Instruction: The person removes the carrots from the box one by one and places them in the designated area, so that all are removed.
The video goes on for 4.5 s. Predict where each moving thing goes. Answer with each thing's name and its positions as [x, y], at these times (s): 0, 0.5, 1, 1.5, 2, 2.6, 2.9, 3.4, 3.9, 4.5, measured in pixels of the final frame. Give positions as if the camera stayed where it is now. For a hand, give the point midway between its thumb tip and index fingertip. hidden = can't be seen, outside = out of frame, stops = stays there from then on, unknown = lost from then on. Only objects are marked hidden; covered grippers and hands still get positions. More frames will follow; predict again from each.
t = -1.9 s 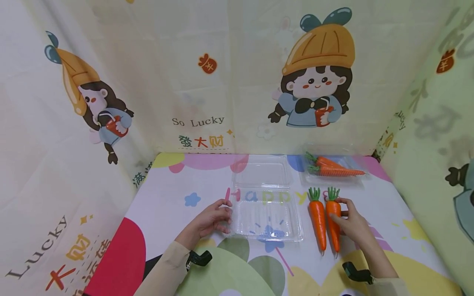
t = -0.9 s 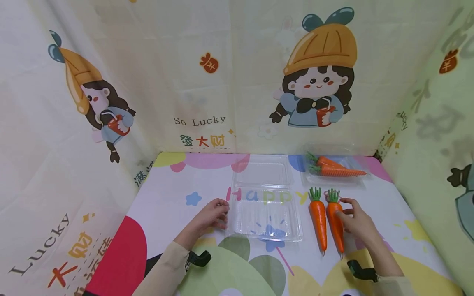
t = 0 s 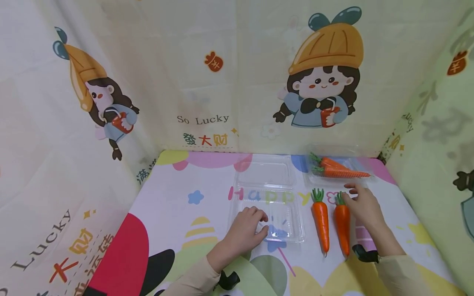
clear plastic clamshell box: [265, 201] [265, 201] [265, 201] [261, 198] [252, 197] [237, 196] [231, 195] [219, 194] [207, 192] [200, 189]
clear plastic clamshell box: [339, 168] [339, 168] [336, 167] [336, 166] [331, 167] [319, 168] [311, 169] [300, 169] [289, 171] [273, 174]
orange toy carrot: [340, 173] [340, 173] [334, 173] [333, 172] [326, 173] [312, 175] [304, 175] [294, 176] [286, 177] [272, 181]
orange toy carrot: [334, 165] [334, 165] [332, 165] [332, 164] [327, 164] [313, 167] [306, 167] [296, 168] [285, 169] [271, 173]
left hand: [266, 228] [301, 233] [315, 221] [308, 220] [295, 219] [279, 217] [270, 218] [258, 216] [243, 212] [233, 209]
right hand: [347, 192] [348, 168] [343, 165] [342, 165] [336, 167] [319, 170] [311, 171] [302, 173] [290, 176] [274, 184]

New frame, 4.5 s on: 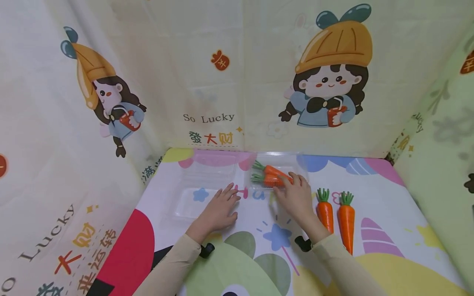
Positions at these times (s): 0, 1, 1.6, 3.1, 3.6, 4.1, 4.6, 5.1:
clear plastic clamshell box: [278, 173] [276, 173] [276, 174] [274, 185] stops
orange toy carrot: [276, 181] [277, 181] [276, 182] [276, 194] stops
orange toy carrot: [276, 173] [275, 174] [275, 174] [273, 185] stops
left hand: [237, 208] [248, 186] [246, 186] [247, 197] [249, 198] stops
right hand: [279, 184] [318, 177] [308, 185] [308, 203] stops

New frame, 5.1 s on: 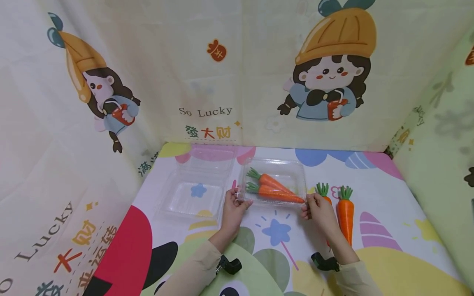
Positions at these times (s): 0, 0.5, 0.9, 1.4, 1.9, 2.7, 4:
clear plastic clamshell box: [273, 183] [272, 182] [273, 182] [273, 183] [274, 183] [277, 196] [277, 197]
orange toy carrot: [275, 193] [273, 193] [273, 193] [273, 193] [273, 194] [277, 212] [277, 218]
orange toy carrot: [273, 183] [271, 183] [271, 183] [272, 183] [272, 184] [275, 200] [276, 206]
left hand: [246, 197] [248, 198] [241, 194] [239, 181] [241, 180] [242, 196] [241, 192]
right hand: [307, 200] [305, 200] [306, 198] [308, 190] [311, 185] unknown

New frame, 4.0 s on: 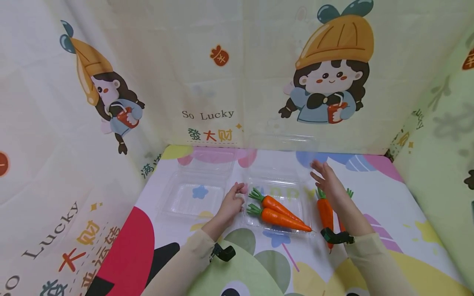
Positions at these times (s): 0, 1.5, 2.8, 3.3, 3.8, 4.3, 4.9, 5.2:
orange toy carrot: [278, 219] [278, 221] [276, 222] [276, 222] [273, 221] [273, 220] [275, 216] [276, 209]
right hand: [320, 161] [311, 172] [278, 214] [272, 220] [267, 224] [268, 223] [272, 214] [274, 205]

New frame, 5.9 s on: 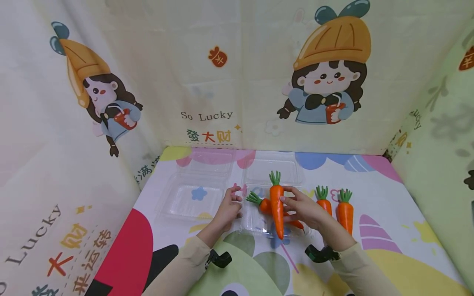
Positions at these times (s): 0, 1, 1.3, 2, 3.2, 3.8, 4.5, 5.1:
orange toy carrot: [277, 204] [288, 204] [297, 205] [330, 212] [361, 221] [354, 221] stops
right hand: [280, 195] [292, 194] [302, 197] [339, 202] [372, 213] [367, 212] [368, 209] [368, 207]

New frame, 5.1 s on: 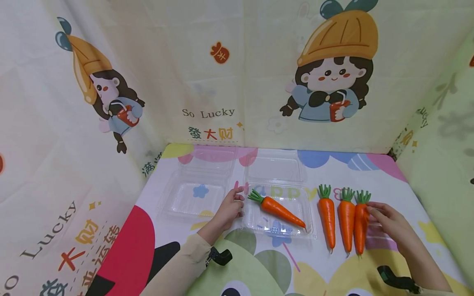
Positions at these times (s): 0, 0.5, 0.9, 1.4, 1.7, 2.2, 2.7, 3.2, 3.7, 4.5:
right hand: [372, 207] [358, 202] [333, 201] [304, 201] [288, 208] [278, 212] [272, 210] [269, 210] [270, 209] [270, 203]

